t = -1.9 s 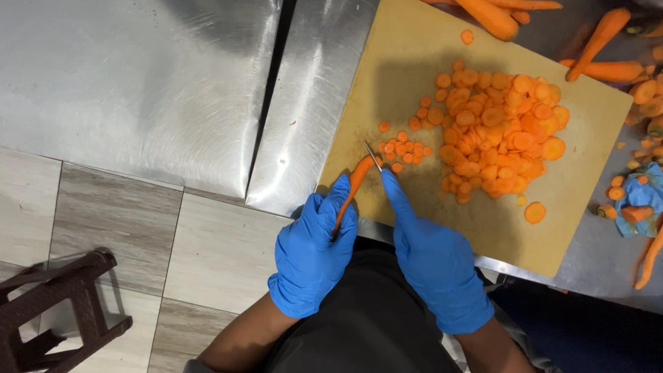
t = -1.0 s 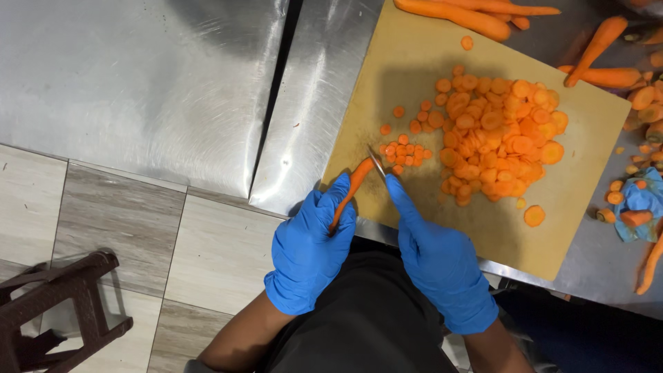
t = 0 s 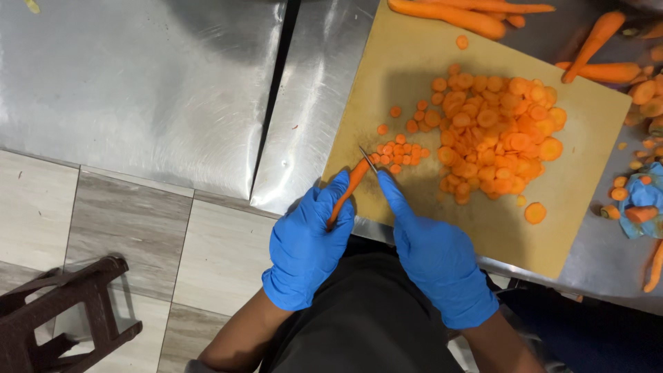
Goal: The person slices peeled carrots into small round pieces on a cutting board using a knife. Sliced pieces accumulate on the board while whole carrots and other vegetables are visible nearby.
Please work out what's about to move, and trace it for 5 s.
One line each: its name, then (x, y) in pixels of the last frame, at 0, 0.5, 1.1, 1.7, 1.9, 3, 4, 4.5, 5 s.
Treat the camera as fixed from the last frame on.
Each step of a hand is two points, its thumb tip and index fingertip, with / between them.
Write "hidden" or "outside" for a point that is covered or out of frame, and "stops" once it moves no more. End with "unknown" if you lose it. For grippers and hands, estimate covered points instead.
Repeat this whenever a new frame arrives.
small kitchen knife: (371, 164) (373, 165) (373, 167) (378, 170) (379, 168) (379, 165) (384, 165) (374, 166) (373, 169)

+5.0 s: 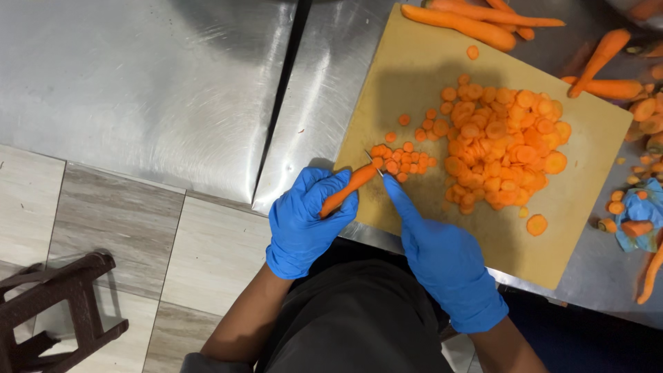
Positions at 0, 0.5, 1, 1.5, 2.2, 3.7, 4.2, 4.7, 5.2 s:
right hand: (408, 230)/(391, 183) (407, 224)/(392, 181) (407, 225)/(393, 183) (407, 226)/(392, 184) (406, 225)/(391, 183) (414, 222)/(404, 180) (412, 215)/(401, 171) (413, 219)/(399, 175) (411, 218)/(399, 178)

